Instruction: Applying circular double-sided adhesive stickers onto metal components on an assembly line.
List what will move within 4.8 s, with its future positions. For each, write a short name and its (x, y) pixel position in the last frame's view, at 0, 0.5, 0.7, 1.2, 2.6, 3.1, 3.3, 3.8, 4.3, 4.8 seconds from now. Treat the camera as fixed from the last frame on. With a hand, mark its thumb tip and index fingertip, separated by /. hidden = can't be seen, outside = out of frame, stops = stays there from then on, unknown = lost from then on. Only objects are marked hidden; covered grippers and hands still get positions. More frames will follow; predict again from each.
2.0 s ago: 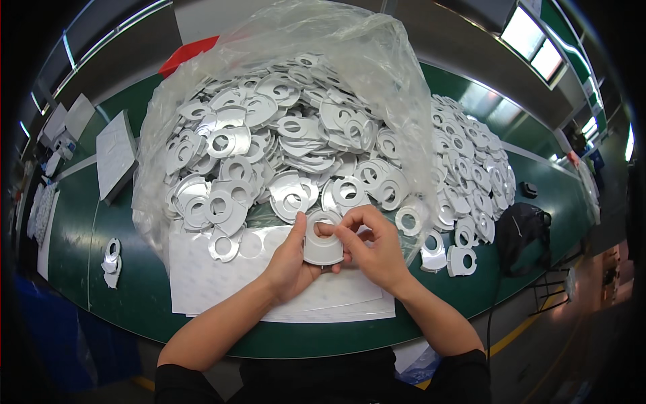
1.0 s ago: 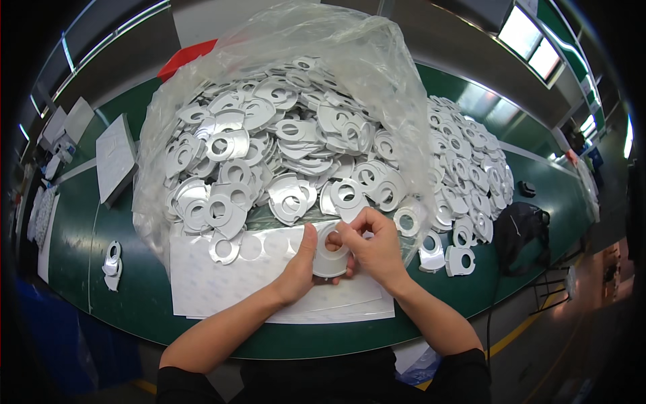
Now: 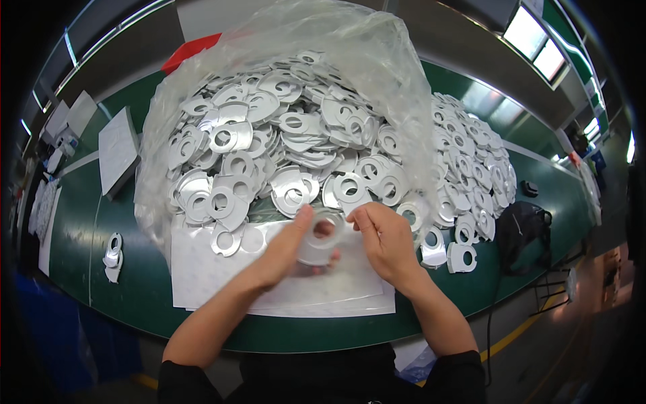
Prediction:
silver metal plate with round hole: (320, 238) (123, 238) (98, 236) stops
silver metal plate with round hole: (227, 207) (227, 207) (227, 207) (227, 197) (326, 224) (327, 224) (327, 224) (326, 226) (324, 226) (332, 232)
left hand: (303, 204)/(332, 230) (131, 221)/(110, 205) (178, 215)/(160, 194) (254, 212)/(232, 196) (302, 202)/(342, 216) (303, 201)/(343, 216) (303, 201)/(343, 216) (318, 206)/(343, 217) (329, 221)/(338, 219) (337, 230)/(347, 225)
right hand: (356, 217)/(357, 220) (339, 270)/(339, 248) (341, 269)/(344, 246) (339, 268)/(346, 250) (344, 215)/(345, 216) (344, 215)/(346, 217) (344, 216)/(346, 217) (343, 218)/(345, 218) (343, 218)/(347, 214) (350, 215)/(345, 208)

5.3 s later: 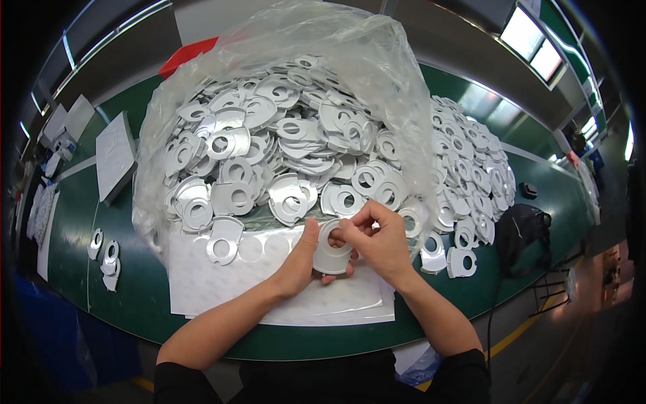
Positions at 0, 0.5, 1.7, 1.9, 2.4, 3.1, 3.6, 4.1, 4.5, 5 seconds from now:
silver metal plate with round hole: (332, 247) (332, 247) (104, 279) (85, 280) (85, 280) hidden hidden hidden hidden hidden
small stack of silver metal plates: (111, 264) (111, 264) (111, 264) (111, 264) (111, 264) (113, 263) (112, 264) (114, 266) (119, 264) (113, 245)
silver metal plate with round hole: (225, 241) (225, 241) (225, 241) (225, 241) (250, 241) (290, 254) stops
left hand: (307, 215)/(352, 237) (300, 205)/(348, 243) (128, 246)/(111, 229) (216, 268)/(211, 251) (264, 247)/(251, 239) (130, 265)/(105, 230) (114, 254)/(107, 246) (124, 257)/(105, 258) (130, 264)/(112, 257) (116, 239)/(107, 223)
right hand: (342, 226)/(352, 230) (336, 245)/(361, 233) (346, 296)/(347, 279) (344, 296)/(347, 281) (342, 296)/(342, 283) (349, 296)/(348, 277) stops

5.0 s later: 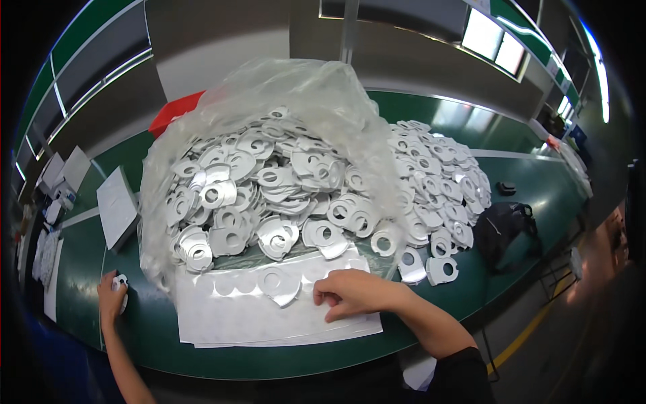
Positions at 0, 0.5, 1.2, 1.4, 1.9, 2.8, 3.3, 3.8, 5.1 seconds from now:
small stack of silver metal plates: (120, 290) (114, 291) (313, 273) (314, 268) hidden hidden hidden hidden hidden
silver metal plate with round hole: (280, 286) (280, 286) (280, 286) (280, 286) (280, 286) (280, 286) (276, 284) (293, 257) (281, 257)
left hand: (123, 285)/(113, 270) (107, 278)/(101, 282) (275, 253)/(292, 245) (291, 263)/(287, 239) (327, 298)/(324, 269) (247, 247)/(253, 229) (236, 243)/(238, 232) (281, 257)/(299, 249) (254, 245)/(286, 246)

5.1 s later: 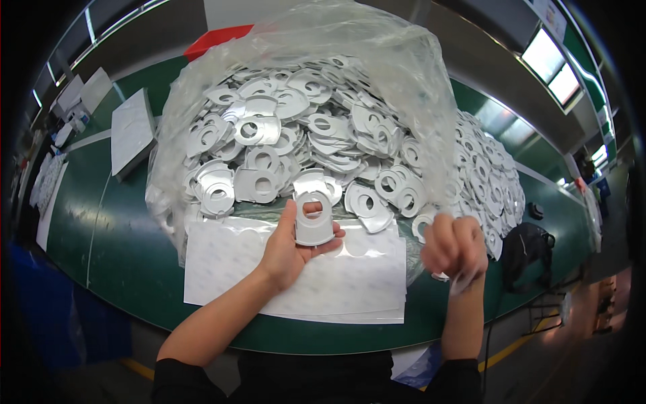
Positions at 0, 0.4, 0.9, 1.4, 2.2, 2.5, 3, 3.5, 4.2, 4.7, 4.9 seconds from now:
silver metal plate with round hole: (314, 219) (345, 246) (342, 239) (340, 244) (332, 246) (330, 246) (329, 247) (329, 247) (331, 249) (337, 259) (338, 260)
left hand: (286, 200)/(321, 208) (327, 214)/(359, 230) (342, 238)/(358, 225) (310, 209)/(358, 234) (308, 221)/(348, 236) (306, 220)/(346, 240) (305, 221)/(346, 240) (305, 221)/(346, 243) (304, 222)/(346, 244) (316, 234)/(351, 256) (317, 234)/(353, 258)
right hand: (465, 270)/(456, 262) (377, 227)/(374, 233) (375, 226)/(371, 230) (381, 225)/(373, 226) (354, 235)/(352, 234) (349, 238)/(348, 239) (348, 240)/(348, 242) (346, 241)/(346, 241) (353, 236)/(347, 226) (347, 235)/(353, 239) (344, 237)/(357, 242)

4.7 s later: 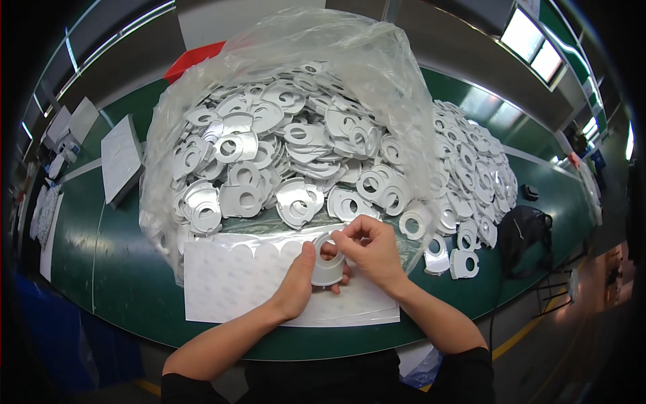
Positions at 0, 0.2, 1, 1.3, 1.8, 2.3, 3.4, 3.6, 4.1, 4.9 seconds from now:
silver metal plate with round hole: (240, 201) (240, 201) (240, 201) (240, 201) (245, 203) (231, 187) (318, 242) stops
left hand: (304, 239)/(342, 258) (304, 239)/(344, 259) (289, 221)/(337, 261) (292, 219)/(338, 248) (253, 220)/(245, 183) (256, 202)/(226, 167) (291, 216)/(332, 226) (293, 218)/(333, 234) stops
right hand: (334, 237)/(341, 241) (332, 239)/(346, 243) (341, 244)/(350, 243) (346, 232)/(350, 239) (436, 179)/(422, 173) (337, 309)/(332, 289) (368, 244)/(378, 234) (336, 238)/(343, 233) stops

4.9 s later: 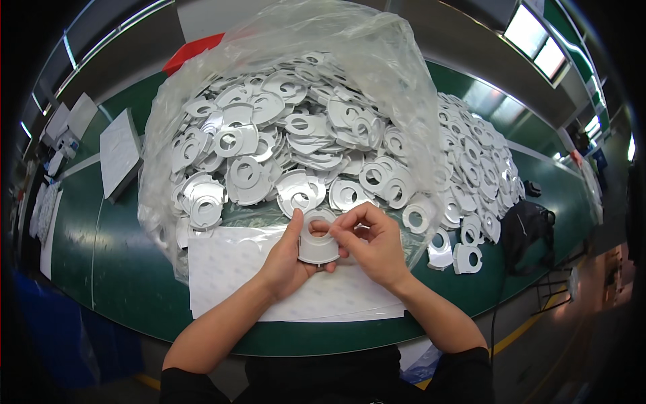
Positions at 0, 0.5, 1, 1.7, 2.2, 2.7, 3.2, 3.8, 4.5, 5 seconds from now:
silver metal plate with round hole: (318, 237) (318, 238) (321, 241) (330, 253) (327, 252) (351, 233) hidden hidden hidden hidden
silver metal plate with round hole: (296, 195) (296, 195) (296, 195) (296, 195) (296, 195) (296, 195) (296, 195) (301, 216) (303, 221) (304, 222)
left hand: (294, 208)/(336, 230) (320, 231)/(329, 230) (326, 237)/(338, 228) (301, 215)/(351, 245) (294, 208)/(340, 247) (305, 217)/(346, 233) (318, 229)/(323, 220) (291, 207)/(315, 190) (275, 200)/(318, 202) (275, 201)/(318, 204)
right hand: (335, 231)/(342, 227) (345, 234)/(340, 224) (341, 230)/(338, 218) (337, 231)/(354, 241) (340, 250)/(359, 240) (375, 209)/(376, 217) (364, 226)/(365, 212) (349, 235)/(351, 224) (358, 250)/(365, 229) (361, 252)/(367, 233)

